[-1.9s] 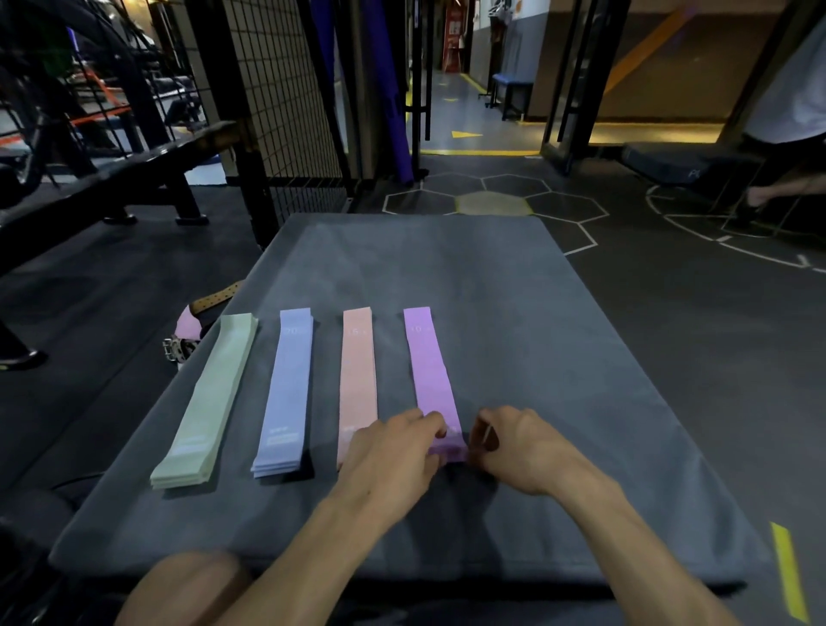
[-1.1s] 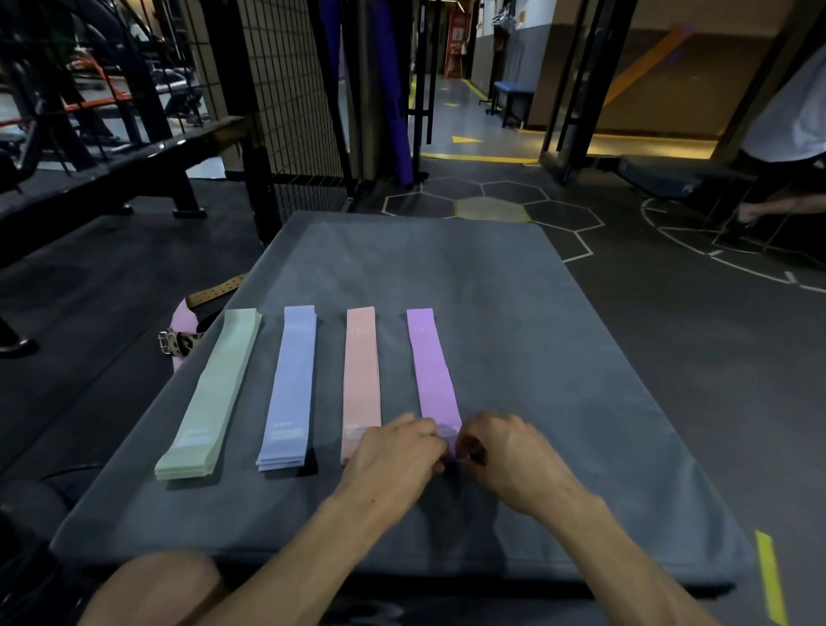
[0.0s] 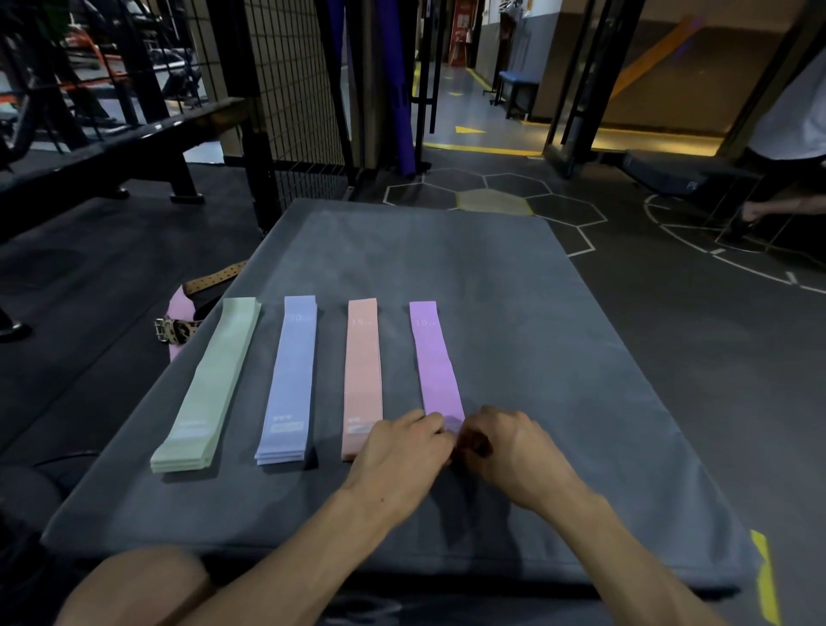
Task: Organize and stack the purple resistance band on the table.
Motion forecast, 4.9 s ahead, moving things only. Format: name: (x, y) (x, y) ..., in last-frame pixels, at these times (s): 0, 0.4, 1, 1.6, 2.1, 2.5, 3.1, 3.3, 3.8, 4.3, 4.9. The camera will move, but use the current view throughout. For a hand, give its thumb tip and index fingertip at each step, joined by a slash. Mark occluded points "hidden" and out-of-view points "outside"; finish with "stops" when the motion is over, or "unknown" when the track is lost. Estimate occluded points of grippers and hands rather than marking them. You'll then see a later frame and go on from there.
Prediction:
purple resistance band: (436, 370) (436, 369) (428, 353) (466, 361) (497, 369) (496, 398) (430, 470) (426, 472) (427, 475) (428, 467) (440, 436)
left hand: (442, 449)/(447, 442) (435, 475)/(439, 459) (425, 398)/(433, 396) (448, 407)/(452, 402) (429, 457)/(420, 479) (431, 479)/(423, 488) (430, 421)/(418, 408) (427, 423)/(422, 412) (410, 420)/(423, 409) (412, 418)/(427, 411) (397, 398)/(417, 385)
right hand: (463, 444)/(467, 445) (465, 456)/(468, 450) (451, 401)/(454, 401) (514, 233)/(512, 223) (583, 244)/(581, 240) (580, 284)/(581, 282) (448, 426)/(451, 423) (443, 435)/(444, 433) (434, 444)/(437, 436) (414, 465)/(436, 440) (447, 392)/(461, 390)

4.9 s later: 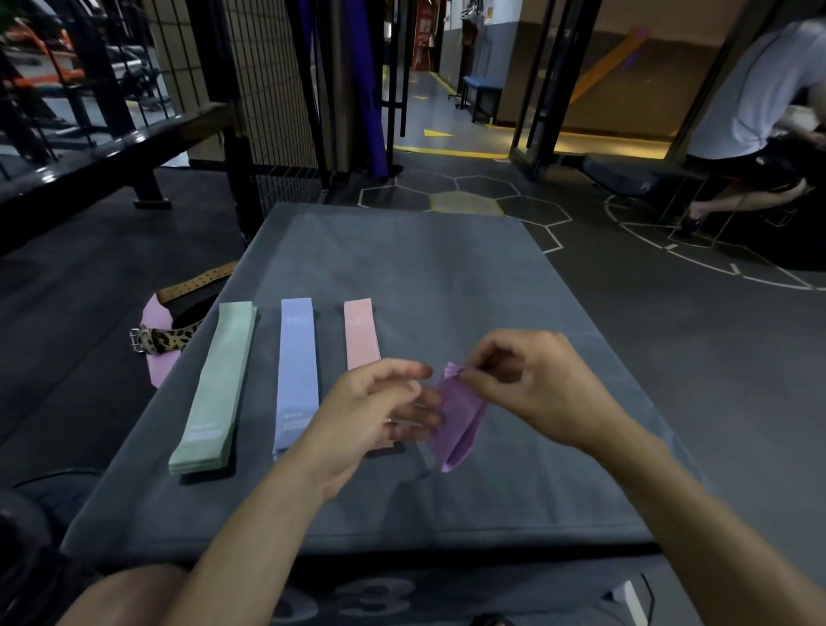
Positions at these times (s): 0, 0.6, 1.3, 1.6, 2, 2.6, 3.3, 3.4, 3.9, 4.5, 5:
purple resistance band: (457, 417) (461, 385) (471, 379) (468, 387) (468, 389) (471, 381) (452, 348) (453, 348) (453, 347) (422, 329) (422, 329)
pink resistance band: (361, 338) (361, 338) (361, 338) (361, 338) (361, 338) (361, 338) (361, 338) (361, 338) (361, 338) (361, 338) (348, 359)
left hand: (415, 386)/(431, 374) (434, 405)/(456, 382) (452, 401)/(458, 417) (455, 407)/(457, 411) (453, 417)/(447, 403) (485, 429)/(459, 392) (455, 430)/(460, 398) (453, 412)/(459, 381) (460, 432)/(466, 393) (349, 398)/(354, 398) (343, 402)/(358, 387)
right hand: (461, 377)/(473, 375) (474, 327)/(478, 332) (481, 335)/(480, 342) (472, 354)/(471, 361) (469, 354)/(469, 363) (476, 357)/(473, 358) (455, 323)/(449, 325) (456, 323)/(450, 327) (458, 320)/(456, 316) (380, 355)/(390, 364) (380, 364)/(388, 367)

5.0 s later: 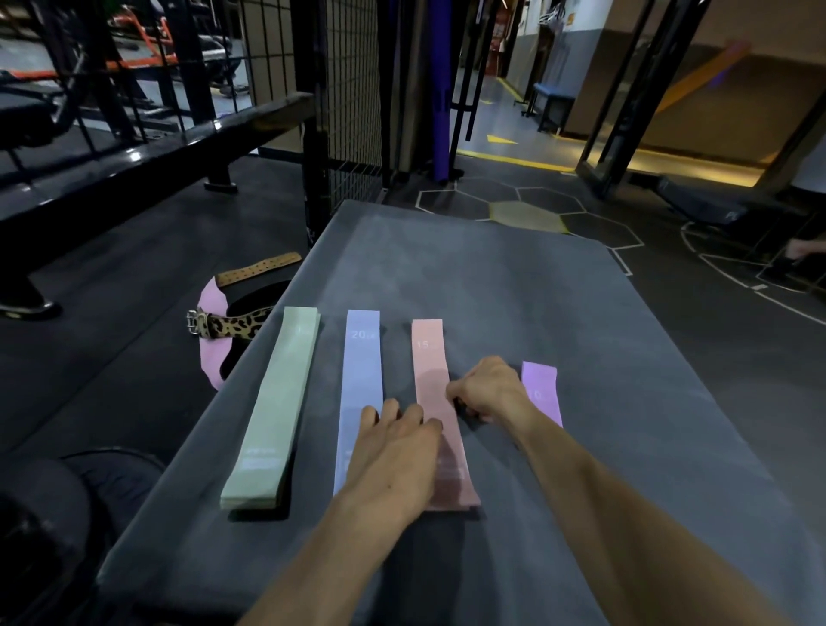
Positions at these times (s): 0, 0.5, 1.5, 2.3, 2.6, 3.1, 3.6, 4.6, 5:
pink resistance band: (436, 405) (433, 397) (434, 391) (460, 401) (455, 400) (459, 401) (477, 353) (452, 422) (469, 420)
left hand: (416, 449)/(434, 432) (413, 438)/(426, 428) (419, 412)/(427, 404) (445, 369)/(445, 323) (442, 370)/(445, 327) (452, 369)/(429, 391) (451, 375)/(455, 375) (418, 458)/(460, 427) (456, 471)/(445, 465)
right hand: (453, 401)/(460, 404) (441, 326)/(432, 313) (431, 309)/(429, 305) (484, 335)/(459, 328) (470, 332)/(457, 333) (500, 296)/(473, 292) (525, 228)/(516, 218) (483, 454)/(474, 444) (488, 399)/(478, 391)

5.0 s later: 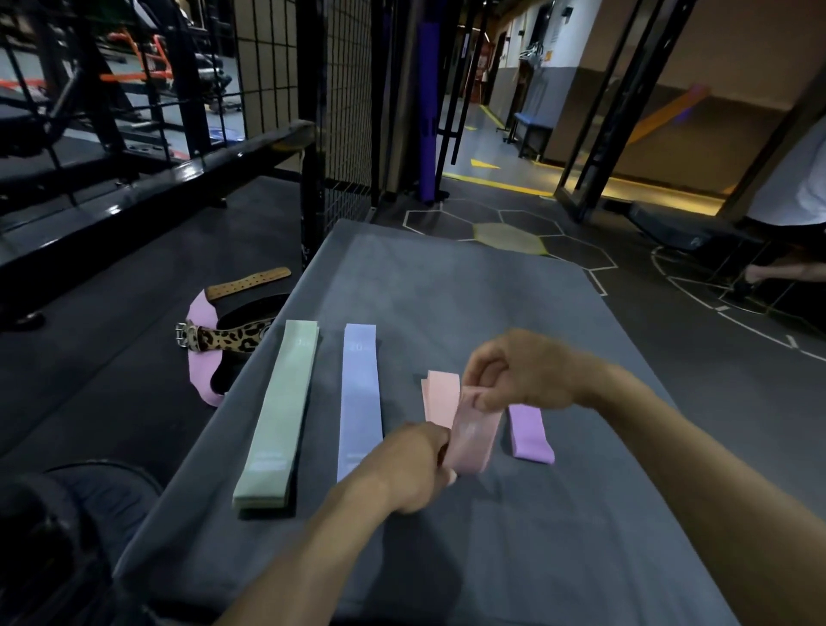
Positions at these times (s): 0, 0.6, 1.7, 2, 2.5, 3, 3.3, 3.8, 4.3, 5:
pink resistance band: (462, 423) (448, 407) (441, 403) (440, 400) (439, 400) (437, 399) (438, 398) (438, 397) (449, 393) (447, 420)
left hand: (450, 470)/(440, 465) (442, 441)/(430, 402) (477, 437)/(446, 413) (473, 434)/(448, 415) (474, 433)/(445, 408) (478, 446)/(455, 407) (439, 497)/(443, 464) (433, 441)/(442, 428) (448, 516)/(446, 475) (413, 427)/(413, 412)
right hand: (479, 404)/(470, 396) (438, 373)/(438, 368) (442, 378)/(434, 374) (437, 376)/(434, 378) (426, 378)/(434, 375) (447, 383)/(434, 379) (439, 381)/(437, 377) (442, 377)/(436, 380) (456, 373)/(448, 370) (409, 350)/(411, 333)

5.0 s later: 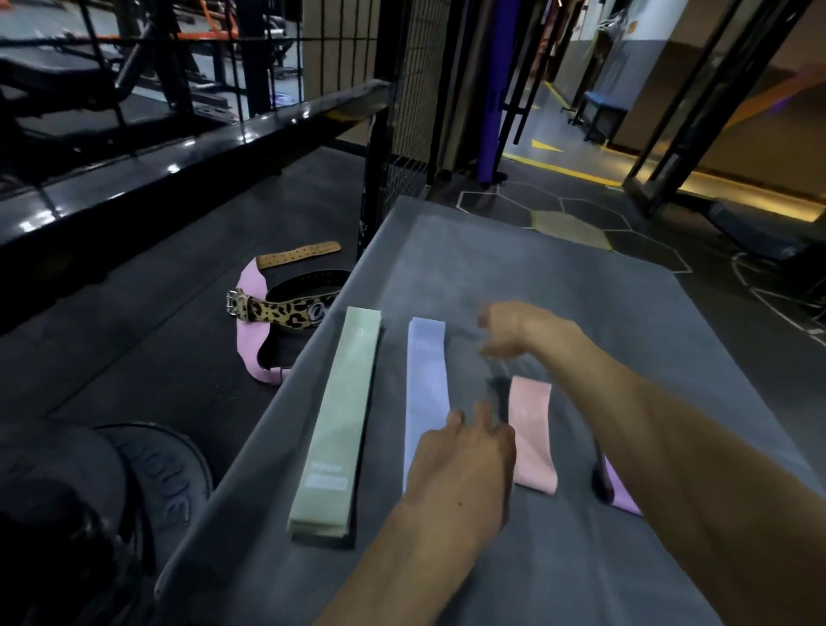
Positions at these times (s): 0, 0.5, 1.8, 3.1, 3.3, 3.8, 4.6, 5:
blue resistance band: (426, 394) (412, 380) (428, 409) (435, 450) (451, 463) (430, 414) (429, 417) (425, 405)
left hand: (498, 460)/(497, 441) (468, 441)/(462, 418) (420, 457)/(431, 439) (422, 506)/(446, 445) (429, 499)/(426, 478) (420, 423)/(409, 415) (427, 436)/(414, 413) (483, 441)/(427, 403)
right hand: (484, 357)/(484, 335) (427, 327)/(428, 332) (448, 306)/(450, 306) (470, 486)/(460, 467) (478, 467)/(470, 447) (435, 359)/(435, 350) (410, 369)/(425, 364) (403, 363)/(426, 357)

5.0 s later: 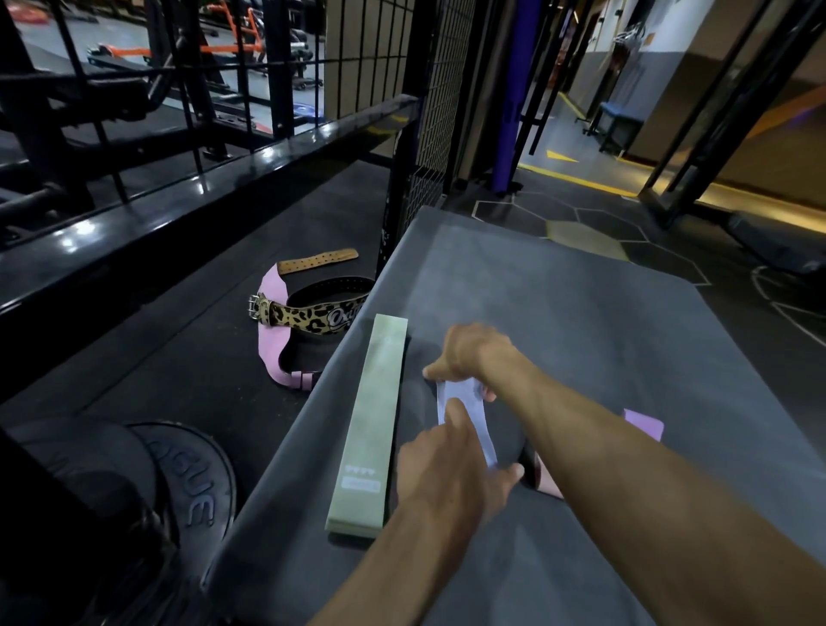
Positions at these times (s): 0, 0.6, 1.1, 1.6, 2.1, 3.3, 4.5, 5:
blue resistance band: (467, 413) (465, 408) (462, 407) (469, 410) (465, 406) (468, 410) (485, 408) (469, 428)
left hand: (519, 451)/(462, 412) (502, 443)/(463, 413) (503, 444)/(463, 415) (510, 450)/(462, 412) (502, 447)/(466, 407) (498, 452)/(464, 419) (508, 452)/(472, 417) (445, 398)/(417, 382)
right hand: (435, 371)/(459, 366) (423, 361)/(461, 368) (466, 392)/(466, 373) (473, 371)/(473, 363) (461, 379)/(453, 374) (463, 383)/(455, 381) (487, 372)/(480, 344) (396, 326)/(395, 302)

